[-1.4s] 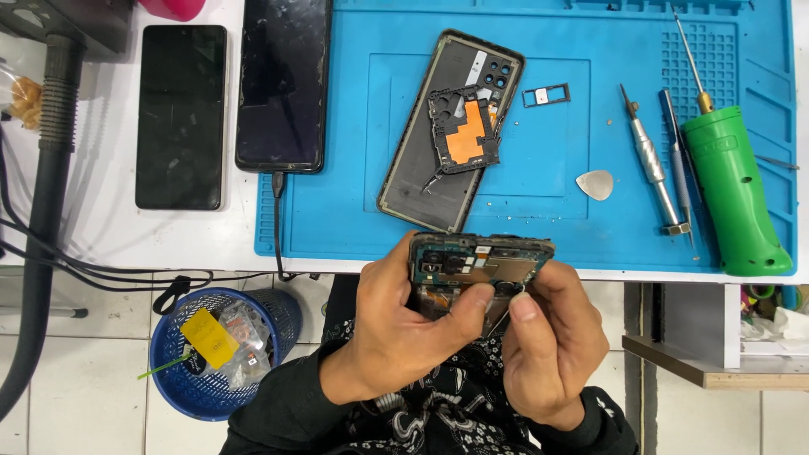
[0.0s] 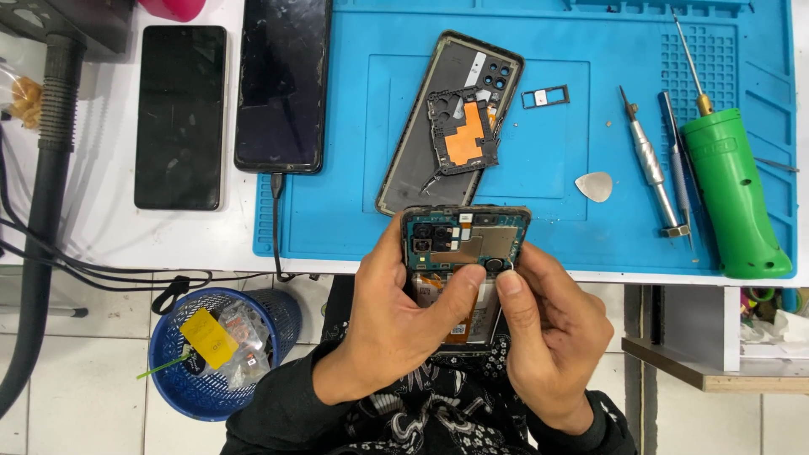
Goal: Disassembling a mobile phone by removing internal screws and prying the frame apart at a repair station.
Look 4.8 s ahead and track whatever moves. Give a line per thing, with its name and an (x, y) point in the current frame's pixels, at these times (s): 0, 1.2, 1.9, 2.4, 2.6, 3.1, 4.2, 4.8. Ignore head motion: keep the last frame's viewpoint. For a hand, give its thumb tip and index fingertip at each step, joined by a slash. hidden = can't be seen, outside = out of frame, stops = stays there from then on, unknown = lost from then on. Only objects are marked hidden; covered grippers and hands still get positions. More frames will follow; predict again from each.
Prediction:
opened phone with exposed battery: (460, 276) (455, 286) (448, 290) (447, 295) (447, 294) (442, 287) (423, 245) (360, 237)
left hand: (477, 271)/(463, 221) (471, 271)/(462, 228) (463, 266)/(459, 216) (464, 272)/(458, 222) (463, 269)/(455, 208) (455, 258)/(440, 186) (424, 242)/(404, 173) (367, 244)/(368, 176)
right hand: (508, 280)/(512, 238) (499, 249)/(509, 243) (553, 252)/(537, 242) (508, 284)/(505, 262) (507, 275)/(515, 272) (506, 278)/(524, 260) (485, 324)/(470, 268) (604, 276)/(597, 249)

